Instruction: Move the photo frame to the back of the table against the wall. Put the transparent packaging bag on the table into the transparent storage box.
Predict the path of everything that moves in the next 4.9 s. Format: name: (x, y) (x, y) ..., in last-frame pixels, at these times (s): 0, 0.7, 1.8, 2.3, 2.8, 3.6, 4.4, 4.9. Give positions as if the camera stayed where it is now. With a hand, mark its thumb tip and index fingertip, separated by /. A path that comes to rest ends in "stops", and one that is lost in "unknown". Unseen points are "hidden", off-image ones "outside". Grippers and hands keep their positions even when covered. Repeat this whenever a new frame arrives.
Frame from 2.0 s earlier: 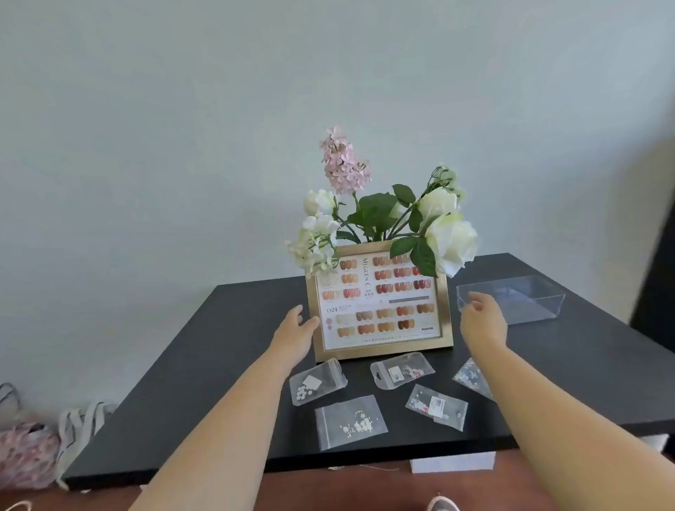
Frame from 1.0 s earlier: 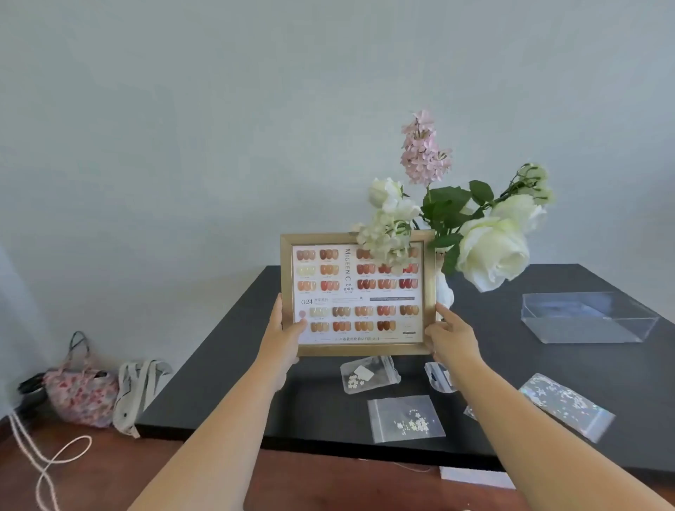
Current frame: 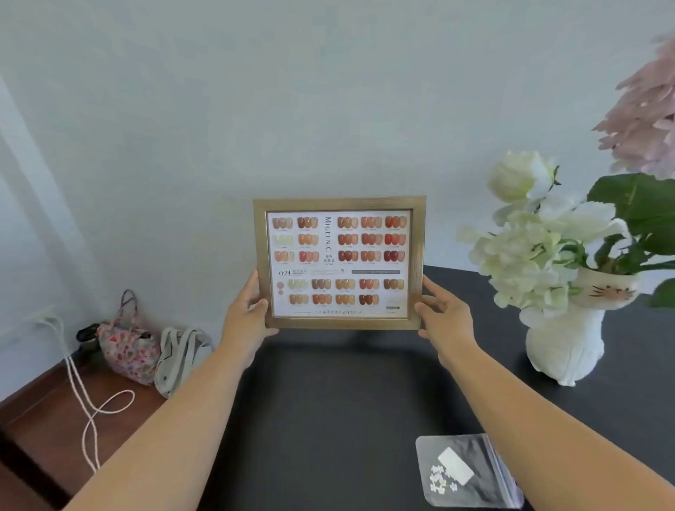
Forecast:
gold photo frame with nail color chart: (340, 263) (371, 241) (390, 233) (392, 236) stops
clear hang-tab bag of white charms: (464, 471) (464, 471) (464, 471) (464, 471) (464, 471) (451, 445) (621, 433) outside
clear hang-tab bag of colored charms: hidden hidden hidden hidden hidden (628, 505) outside outside
left hand: (274, 289)/(264, 266) (312, 259)/(304, 236) (332, 252)/(327, 230) (331, 268)/(326, 244) (339, 277)/(323, 258) (485, 470)/(462, 417) (632, 438)/(668, 441) outside
right hand: (419, 305)/(424, 278) (434, 279)/(438, 260) (443, 269)/(450, 248) (447, 278)/(451, 259) (450, 288)/(462, 274) (591, 479)/(552, 425) outside outside

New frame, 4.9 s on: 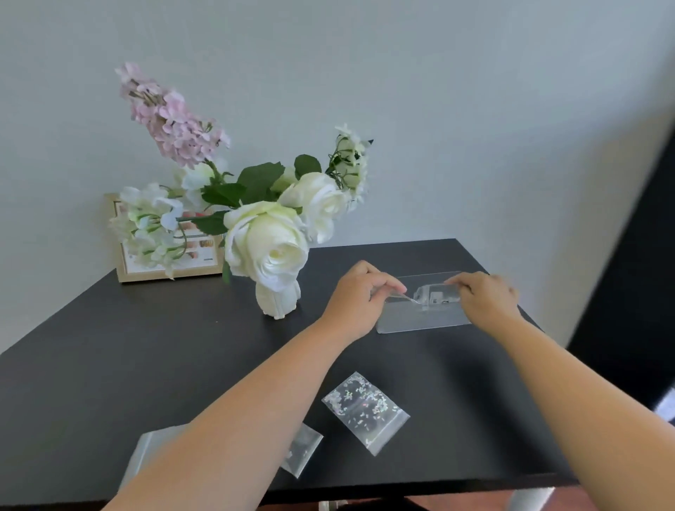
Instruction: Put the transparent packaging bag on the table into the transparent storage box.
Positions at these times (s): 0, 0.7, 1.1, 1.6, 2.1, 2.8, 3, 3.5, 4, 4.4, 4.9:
clear hang-tab bag of colored charms: (440, 297) (453, 312) (453, 312) (453, 312) (453, 312) (453, 312) (453, 312) (453, 312) hidden hidden hidden
small clear bag with white label: (301, 449) (301, 449) (301, 449) (309, 428) (301, 391) (304, 369) (335, 346) (412, 286) (412, 311) stops
clear zip bag of silver sequins: (365, 412) (365, 412) (365, 412) (374, 398) (379, 402) (390, 377) (419, 318) (455, 294) (448, 308) (448, 308) hidden
left hand: (391, 285)/(407, 290) (401, 283)/(411, 276) (377, 307)/(381, 302) (298, 445)/(315, 390) (298, 414)/(290, 398) (297, 375)/(302, 376) (321, 350)/(336, 346) (396, 276)/(414, 274) (399, 288)/(402, 269) (358, 315)/(360, 298) (259, 389)/(262, 366)
right hand: (470, 284)/(445, 283) (479, 291)/(467, 275) (460, 304)/(445, 291) (368, 423)/(391, 374) (373, 433)/(382, 373) (391, 374)/(378, 372) (431, 318)/(420, 280) (467, 284)/(448, 288) (478, 288)/(464, 270) (444, 307)/(434, 291) (438, 290)/(428, 291)

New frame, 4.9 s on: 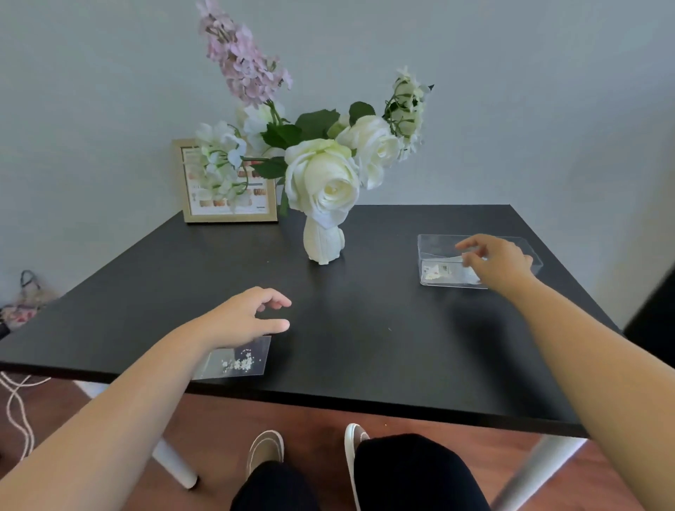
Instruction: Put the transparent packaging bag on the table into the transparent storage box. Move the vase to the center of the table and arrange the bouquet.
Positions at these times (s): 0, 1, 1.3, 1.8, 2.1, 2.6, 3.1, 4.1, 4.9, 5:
small clear bag with white label: (443, 271) (443, 271) (445, 261) (444, 292) hidden hidden hidden hidden hidden hidden
clear zip bag of white flower beads: (234, 359) (295, 325) (343, 312) (415, 260) (452, 263) stops
white cat-shaped vase: (324, 237) (324, 237) (324, 237) (324, 237) (324, 237) (324, 237) (324, 237) (310, 251) (305, 243) (302, 244)
white and pink flower bouquet: (309, 140) (309, 140) (309, 140) (309, 140) (309, 140) (309, 140) (309, 140) (309, 157) (310, 151) (309, 150)
left hand: (288, 323)/(291, 304) (307, 331)/(308, 300) (342, 303)/(349, 292) (394, 242)/(419, 238) (400, 267)/(403, 254) (442, 251)/(439, 235) (319, 277)/(316, 262) (301, 254)/(303, 266) (310, 251)/(304, 253) (311, 255)/(304, 252)
right hand: (469, 252)/(457, 252) (445, 258)/(441, 262) (471, 254)/(454, 253) (480, 267)/(460, 264) (465, 283)/(455, 270) (511, 252)/(499, 245) (413, 253)/(400, 249) (333, 272)/(338, 271) (323, 248)/(326, 234) (325, 250)/(326, 228)

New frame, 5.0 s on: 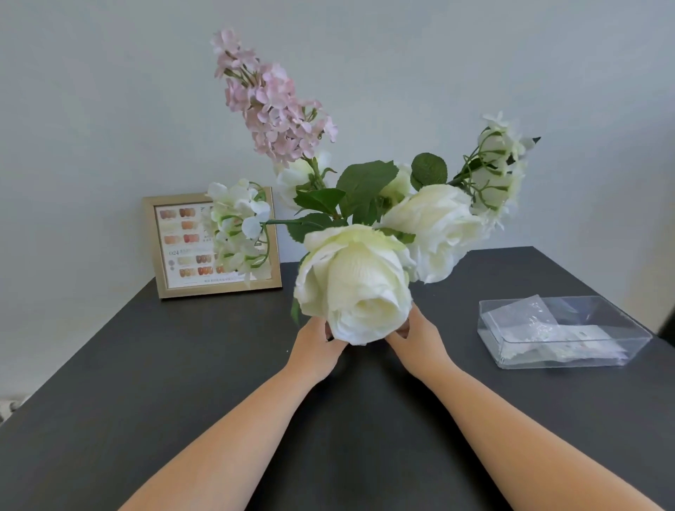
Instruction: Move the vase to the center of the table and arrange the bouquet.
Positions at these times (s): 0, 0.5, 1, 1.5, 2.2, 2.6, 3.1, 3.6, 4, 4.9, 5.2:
white cat-shaped vase: (361, 331) (355, 310) (349, 288) (351, 275) (351, 274) (341, 243) stops
white and pink flower bouquet: (356, 205) (355, 191) (345, 182) (344, 178) (348, 181) (340, 175) (336, 154) (335, 159) (337, 159) (326, 160) (320, 158)
left hand: (353, 331)/(342, 326) (348, 307)/(339, 294) (345, 284)/(333, 272) (342, 275)/(335, 273) (340, 282)/(334, 274) (339, 252)/(313, 217) (333, 173)/(281, 116) (340, 172)/(322, 144) (327, 198)/(311, 145) (326, 188)/(329, 151) (327, 206)/(306, 148)
right hand: (378, 327)/(384, 302) (373, 306)/(381, 304) (362, 284)/(366, 273) (360, 275)/(364, 258) (361, 280)/(371, 258) (380, 242)/(395, 230) (366, 169)/(368, 137) (372, 157)/(357, 154) (413, 144)/(437, 107) (364, 162)/(372, 162) (362, 152)/(357, 146)

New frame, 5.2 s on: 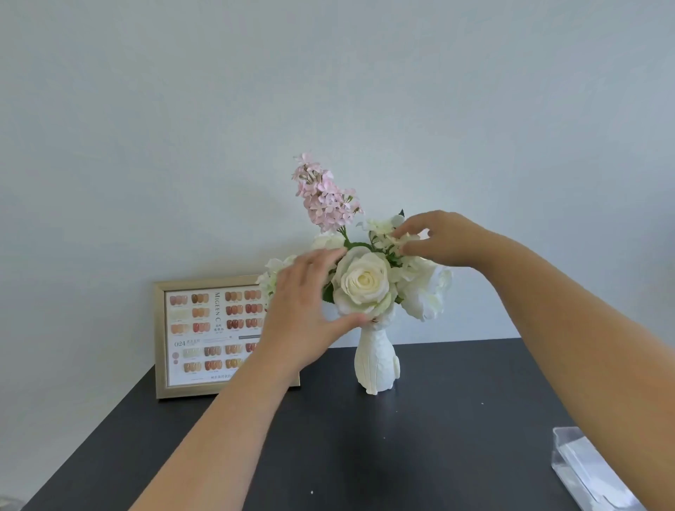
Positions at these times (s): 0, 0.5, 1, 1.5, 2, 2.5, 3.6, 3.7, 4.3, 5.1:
white and pink flower bouquet: (356, 256) (368, 257) (375, 254) (373, 259) (378, 259) (378, 258) (380, 258) (380, 258) (375, 265) (377, 260)
left hand: (368, 314)/(344, 249) (321, 290)/(300, 250) (334, 300)/(347, 278) (328, 262)/(335, 255) (332, 264)/(343, 256) (310, 254)/(314, 241) (302, 232)/(310, 226) (307, 247)/(308, 233) (306, 261)/(309, 250) (341, 336)/(361, 335)
right hand: (402, 249)/(394, 240) (364, 337)/(341, 269) (364, 319)/(357, 273) (351, 233)/(358, 207) (368, 239)/(371, 224) (376, 236)/(385, 191) (447, 216)/(438, 221) (457, 231)/(447, 229) (446, 252)/(430, 254) (421, 323)/(400, 323)

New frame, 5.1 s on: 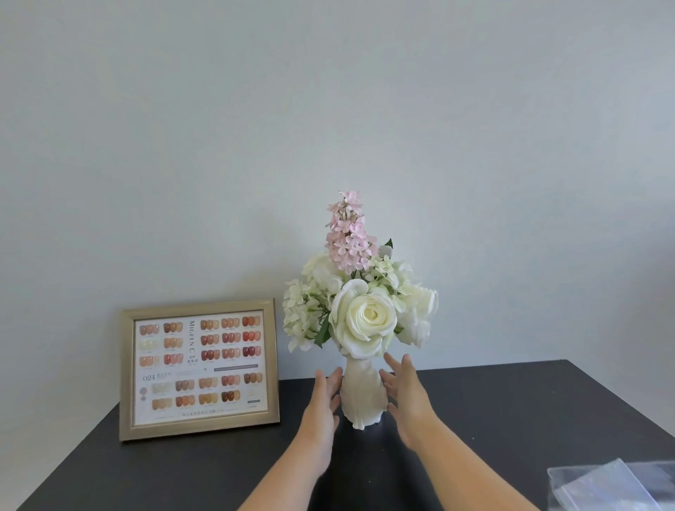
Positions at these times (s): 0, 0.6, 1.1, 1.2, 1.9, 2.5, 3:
white cat-shaped vase: (363, 390) (360, 386) (357, 393) (363, 389) (364, 386) (356, 377) (359, 371)
left hand: (321, 369)/(343, 367) (331, 346)/(315, 325) (370, 357)/(348, 343) (363, 357)/(350, 351) (368, 371)/(334, 341) (356, 397)/(342, 363) (358, 408)/(336, 375)
right hand: (405, 354)/(383, 353) (380, 351)/(417, 316) (338, 318)/(336, 292) (338, 325)/(335, 300) (380, 424)/(386, 384) (382, 389)/(375, 374) (388, 392)/(391, 371)

